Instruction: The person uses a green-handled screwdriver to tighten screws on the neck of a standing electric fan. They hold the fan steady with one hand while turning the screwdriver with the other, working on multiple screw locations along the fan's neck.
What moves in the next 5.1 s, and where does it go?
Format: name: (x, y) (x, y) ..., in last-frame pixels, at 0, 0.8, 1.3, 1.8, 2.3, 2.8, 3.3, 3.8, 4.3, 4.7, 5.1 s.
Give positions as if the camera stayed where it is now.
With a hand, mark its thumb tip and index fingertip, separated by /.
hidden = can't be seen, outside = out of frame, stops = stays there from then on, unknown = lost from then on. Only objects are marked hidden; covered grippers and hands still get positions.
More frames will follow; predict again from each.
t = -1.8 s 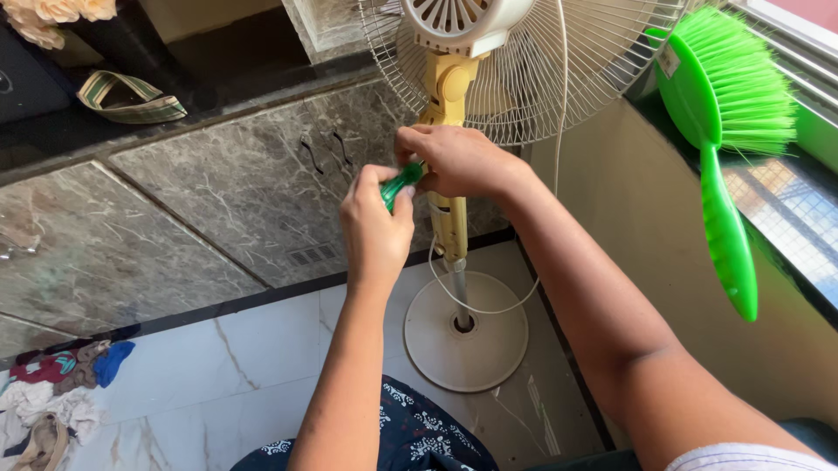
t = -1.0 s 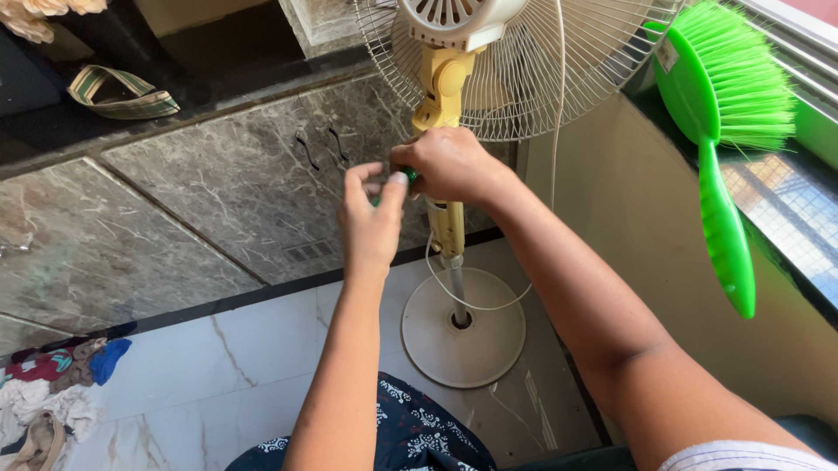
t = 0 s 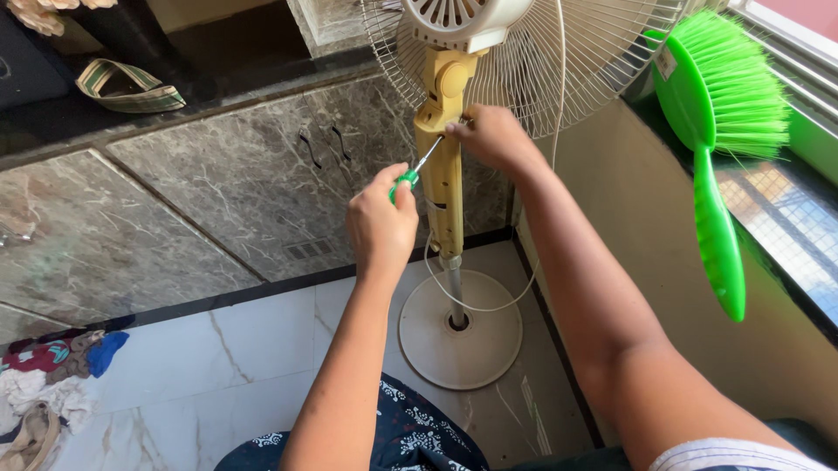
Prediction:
green-handled screwdriver: (410, 177) (419, 174) (413, 188) (414, 181) (378, 176) (382, 150) stops
left hand: (405, 180)/(402, 160) (420, 188)/(416, 163) (392, 183)/(410, 189) (419, 199)/(411, 169) (370, 190)/(368, 176) (374, 148)/(375, 146) (372, 139)/(370, 173) (381, 139)/(377, 149) (383, 145)/(382, 152) (380, 149)/(379, 147) (383, 161)/(378, 147)
right hand: (447, 125)/(461, 121) (422, 135)/(456, 154) (431, 136)/(432, 150) (427, 137)/(428, 151) (455, 115)/(470, 112) (447, 120)/(454, 98) stops

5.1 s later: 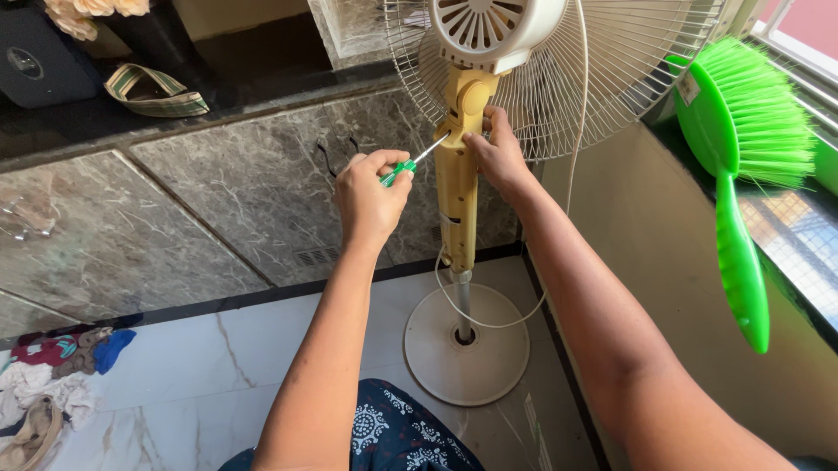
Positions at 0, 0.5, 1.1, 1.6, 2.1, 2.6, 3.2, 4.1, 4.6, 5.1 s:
left hand: (406, 173)/(401, 159) (413, 175)/(410, 154) (409, 167)/(401, 157) (424, 167)/(410, 148) (415, 173)/(408, 168) (422, 183)/(416, 162) (421, 172)/(423, 161) (389, 176)/(406, 186) (400, 189)/(395, 162) (408, 169)/(402, 148)
right hand: (468, 132)/(479, 111) (468, 132)/(479, 112) (469, 133)/(481, 112) (468, 133)/(479, 110) (468, 133)/(480, 111) (466, 135)/(477, 111) (465, 139)/(485, 120) (428, 171)/(427, 157) (442, 170)/(484, 127) (442, 171)/(480, 127)

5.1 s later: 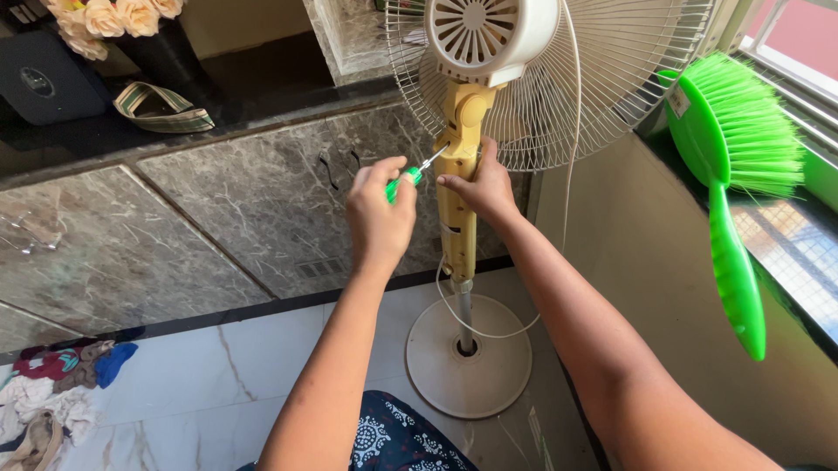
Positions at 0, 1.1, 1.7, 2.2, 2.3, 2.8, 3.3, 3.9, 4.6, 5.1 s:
green-handled screwdriver: (412, 175) (428, 257) (445, 260) (443, 252) (441, 247) (446, 229) (429, 242) (429, 249) (426, 237) (439, 248)
left hand: (407, 178)/(401, 159) (428, 263)/(427, 251) (447, 265)/(447, 258) (441, 253)/(451, 255) (436, 255)/(433, 241) (440, 252)/(440, 234) (436, 249)/(422, 230) (420, 243)/(433, 249) (425, 254)/(415, 240) (427, 245)/(437, 252)
right hand: (440, 180)/(478, 138) (451, 181)/(475, 148) (447, 182)/(472, 145) (448, 183)/(471, 148) (447, 183)/(470, 148) (489, 189)/(498, 190) (440, 240)/(428, 239) (442, 246)/(423, 241) (435, 242)/(419, 230) (451, 252)/(431, 238)

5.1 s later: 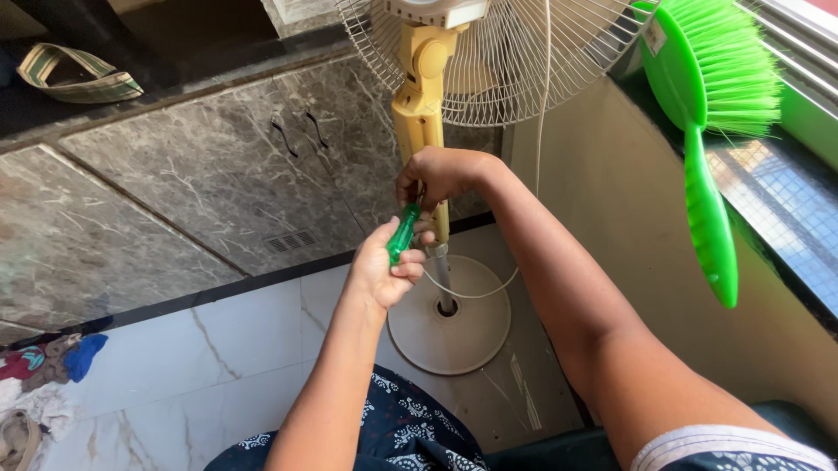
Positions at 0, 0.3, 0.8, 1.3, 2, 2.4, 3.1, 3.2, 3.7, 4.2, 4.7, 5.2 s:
green-handled screwdriver: (410, 216) (415, 203) (410, 211) (405, 213) (403, 210) (395, 207) (399, 213) stops
left hand: (397, 213)/(408, 220) (417, 222)/(400, 220) (408, 211)/(407, 212) (390, 206)/(408, 213) (388, 208)/(399, 199) (393, 213)/(386, 190) (384, 209)/(394, 207) (382, 210)/(398, 207) (386, 214)/(397, 209) (389, 208)/(377, 203) (388, 208)/(383, 204) (391, 211)/(387, 204)
right hand: (424, 219)/(401, 206) (418, 219)/(407, 210) (420, 219)/(406, 205) (422, 204)/(408, 197) (424, 154)/(435, 149) (424, 165)/(441, 160) (432, 204)/(432, 174) (421, 204)/(423, 179) (496, 219)/(498, 216) (496, 220)/(496, 208) (423, 212)/(422, 215) (467, 190)/(470, 187)

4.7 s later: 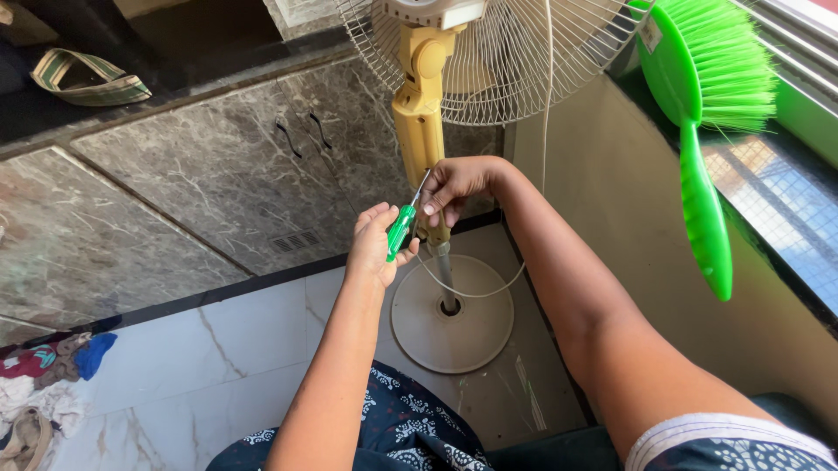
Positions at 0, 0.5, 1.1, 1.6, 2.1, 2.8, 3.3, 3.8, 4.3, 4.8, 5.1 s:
left hand: (393, 208)/(388, 204) (396, 211)/(393, 204) (395, 210)/(393, 202) (395, 209)/(396, 205) (392, 218)/(384, 207) (404, 216)/(397, 202) (400, 213)/(408, 211) (385, 210)/(405, 210) (396, 210)/(396, 205) (399, 218)/(395, 210) (393, 211)/(411, 206)
right hand: (428, 212)/(426, 215) (472, 191)/(475, 188) (473, 199)/(459, 194) (441, 201)/(452, 202) (415, 148)/(427, 136) (417, 150)/(429, 147) stops

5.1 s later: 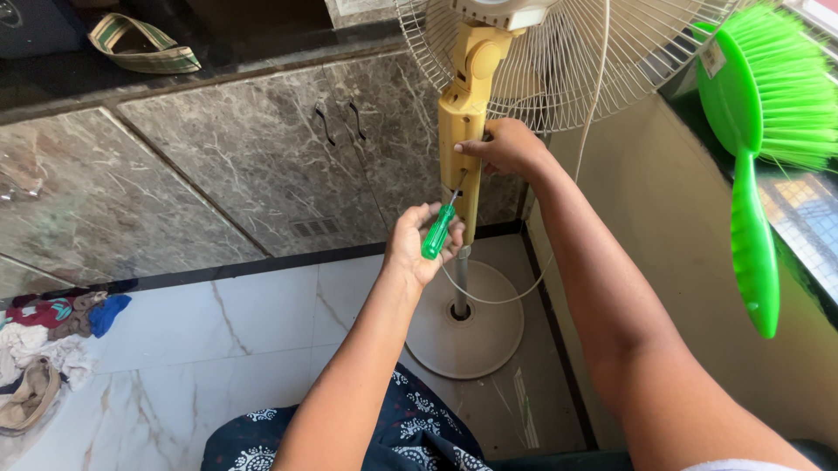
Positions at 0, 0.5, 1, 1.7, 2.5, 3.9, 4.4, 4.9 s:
green-handled screwdriver: (446, 212) (446, 213) (455, 196) (451, 221) (452, 221) (445, 221) (459, 218) (454, 222)
left hand: (427, 208)/(444, 205) (444, 210)/(436, 198) (452, 225)/(444, 205) (445, 219)/(455, 223) (441, 215)/(452, 218) (442, 237)/(440, 210) (450, 216)/(465, 208) (467, 229)/(443, 210)

